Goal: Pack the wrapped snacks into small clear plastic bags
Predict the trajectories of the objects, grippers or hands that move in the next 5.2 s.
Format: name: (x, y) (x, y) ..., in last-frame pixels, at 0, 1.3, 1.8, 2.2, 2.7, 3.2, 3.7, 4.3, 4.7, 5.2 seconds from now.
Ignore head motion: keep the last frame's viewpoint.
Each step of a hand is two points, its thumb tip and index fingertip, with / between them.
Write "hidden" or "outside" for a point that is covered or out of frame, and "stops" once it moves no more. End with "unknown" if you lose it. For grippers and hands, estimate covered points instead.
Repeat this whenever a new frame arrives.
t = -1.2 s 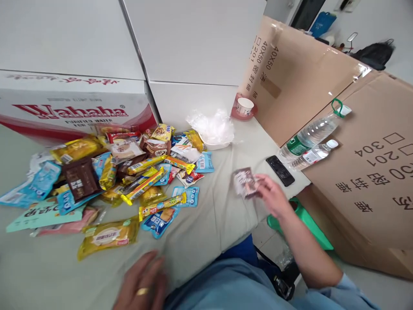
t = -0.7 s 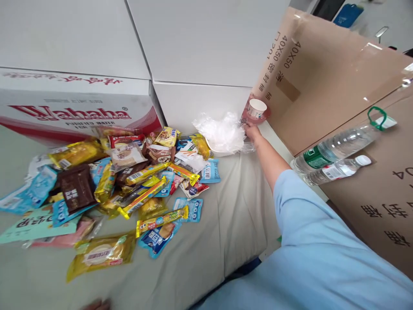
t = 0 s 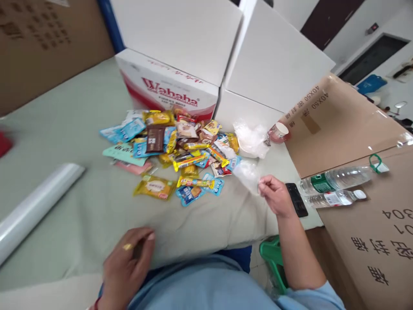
clear plastic bag: (248, 176) (199, 225) (190, 232) (201, 222) (204, 202) (195, 219) (201, 227) (205, 226) (204, 220) (190, 243)
left hand: (159, 233)/(160, 228) (185, 222)/(180, 219) (144, 230)/(131, 230) (197, 252)/(197, 237) (192, 220)/(195, 228) (196, 226)/(198, 216) (199, 234)/(198, 219) (218, 249)/(203, 230) (203, 235)/(206, 239) (147, 251)/(145, 250)
right hand: (258, 182)/(258, 183) (220, 228)/(224, 227) (231, 210)/(234, 210) (229, 206)/(232, 200) (227, 215)/(229, 215) (207, 222)/(208, 221) (208, 221)/(205, 222) (210, 216)/(215, 216) (205, 229)/(209, 214) (223, 225)/(225, 222)

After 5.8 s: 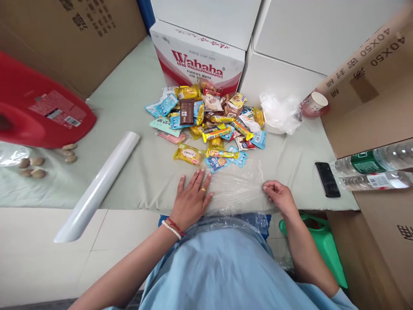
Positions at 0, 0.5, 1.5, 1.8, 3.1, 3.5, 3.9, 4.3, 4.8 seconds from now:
clear plastic bag: (236, 191) (226, 194) (224, 202) (224, 202) (224, 202) (224, 202) (224, 202) (224, 202) (220, 201)
long yellow snack bars: (222, 154) (216, 153) (218, 181) (218, 182) (222, 184) (214, 187) (219, 178) (214, 182) (216, 182)
yellow and orange snack bar: (243, 128) (243, 128) (243, 128) (243, 128) (225, 175) (213, 182) (218, 172) (214, 177) (214, 178)
left hand: (211, 190)/(213, 174) (204, 189)/(207, 173) (202, 185)/(205, 169) unknown
right hand: (263, 185)/(264, 186) (227, 159)/(223, 154) (230, 186)/(232, 182) (224, 190)/(222, 172) (235, 181)/(228, 174) (223, 192)/(219, 179) (223, 187)/(223, 175) (220, 190)/(218, 176) (223, 189)/(217, 176)

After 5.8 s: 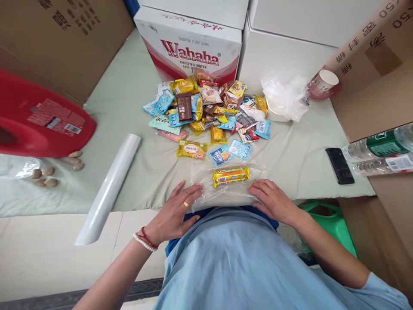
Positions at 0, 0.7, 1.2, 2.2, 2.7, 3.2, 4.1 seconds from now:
clear plastic bag: (229, 185) (225, 174) (234, 172) (227, 176) (226, 177) (226, 176) (235, 170)
left hand: (197, 212)/(206, 193) (181, 188)/(185, 179) (229, 180)/(233, 171) (225, 180)/(227, 181) (195, 153)/(196, 154) (206, 184)/(200, 190) (225, 180)/(228, 176)
right hand: (254, 206)/(247, 193) (255, 156)/(253, 147) (229, 146)/(225, 141) (233, 181)/(227, 181) (230, 187)/(229, 188) (229, 189)/(219, 180) (248, 162)/(250, 158)

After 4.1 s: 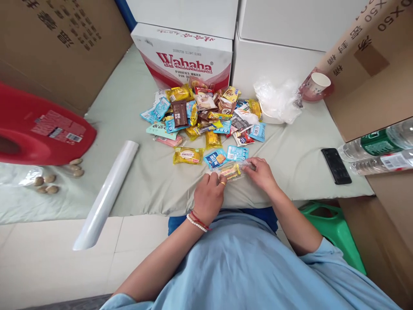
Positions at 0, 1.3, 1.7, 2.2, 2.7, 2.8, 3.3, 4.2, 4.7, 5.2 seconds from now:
clear plastic bag: (229, 172) (222, 175) (219, 177) (222, 173) (222, 182) (222, 183) (224, 183) (220, 181) (214, 182) (216, 178)
long yellow snack bars: (229, 172) (222, 175) (219, 178) (222, 174) (223, 177) (223, 179) (223, 179) (217, 177) (213, 179) (215, 176)
left hand: (220, 183)/(224, 178) (222, 179)/(215, 172) (222, 180)/(210, 176) (222, 179)/(214, 174) (223, 183)/(218, 178) (223, 183)/(217, 177) (226, 182)/(215, 178) (230, 180)/(221, 176) (215, 165)/(212, 172) (205, 170)/(214, 173)
right hand: (243, 165)/(245, 160) (228, 180)/(223, 181) (226, 180)/(221, 180) (226, 180)/(222, 182) (226, 183)/(224, 184) (225, 183)/(223, 184) (226, 183)/(225, 184) (230, 179)/(229, 178) (220, 179)/(218, 181) (210, 189)/(215, 177)

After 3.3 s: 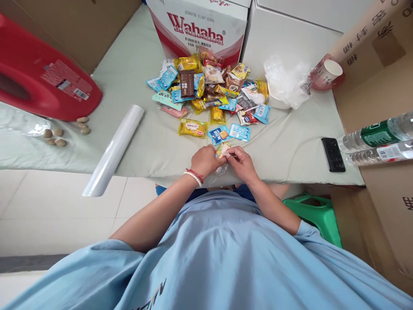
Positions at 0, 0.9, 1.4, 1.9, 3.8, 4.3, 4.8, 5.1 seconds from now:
clear plastic bag: (223, 158) (220, 154) (215, 154) (217, 150) hidden hidden (312, 87) (312, 87)
long yellow snack bars: (223, 152) (218, 149) (214, 151) (217, 148) hidden hidden (312, 90) (312, 90)
clear plastic bag: hidden hidden hidden hidden hidden hidden (296, 94) (277, 108)
left hand: (226, 156)/(216, 152) (230, 152)/(221, 149) (217, 135)/(213, 143) (208, 136)/(215, 143) unknown
right hand: (226, 154)/(224, 156) (231, 148)/(230, 150) (221, 148)/(218, 150) (210, 157)/(216, 148) unknown

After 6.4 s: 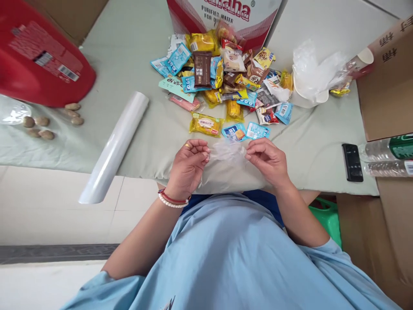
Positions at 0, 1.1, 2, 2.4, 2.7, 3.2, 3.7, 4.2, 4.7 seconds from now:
clear plastic bag: (228, 152) (234, 156) (236, 162) (237, 163) (241, 165) (237, 164) (244, 157) (250, 152) (262, 157)
left hand: (211, 153)/(205, 144) (220, 162)/(216, 148) (191, 128)/(200, 146) (206, 130)/(215, 141) (212, 140)/(224, 157) (195, 158)/(188, 145) (235, 175)/(241, 173) (225, 158)/(231, 144) (255, 148)/(239, 139)
right hand: (245, 157)/(248, 156) (246, 167)/(243, 173) (271, 145)/(270, 146) (254, 172)/(256, 150) (269, 154)/(265, 158) (261, 132)/(261, 135) (255, 124)/(263, 135) (264, 137)/(267, 141) (269, 158)/(268, 168)

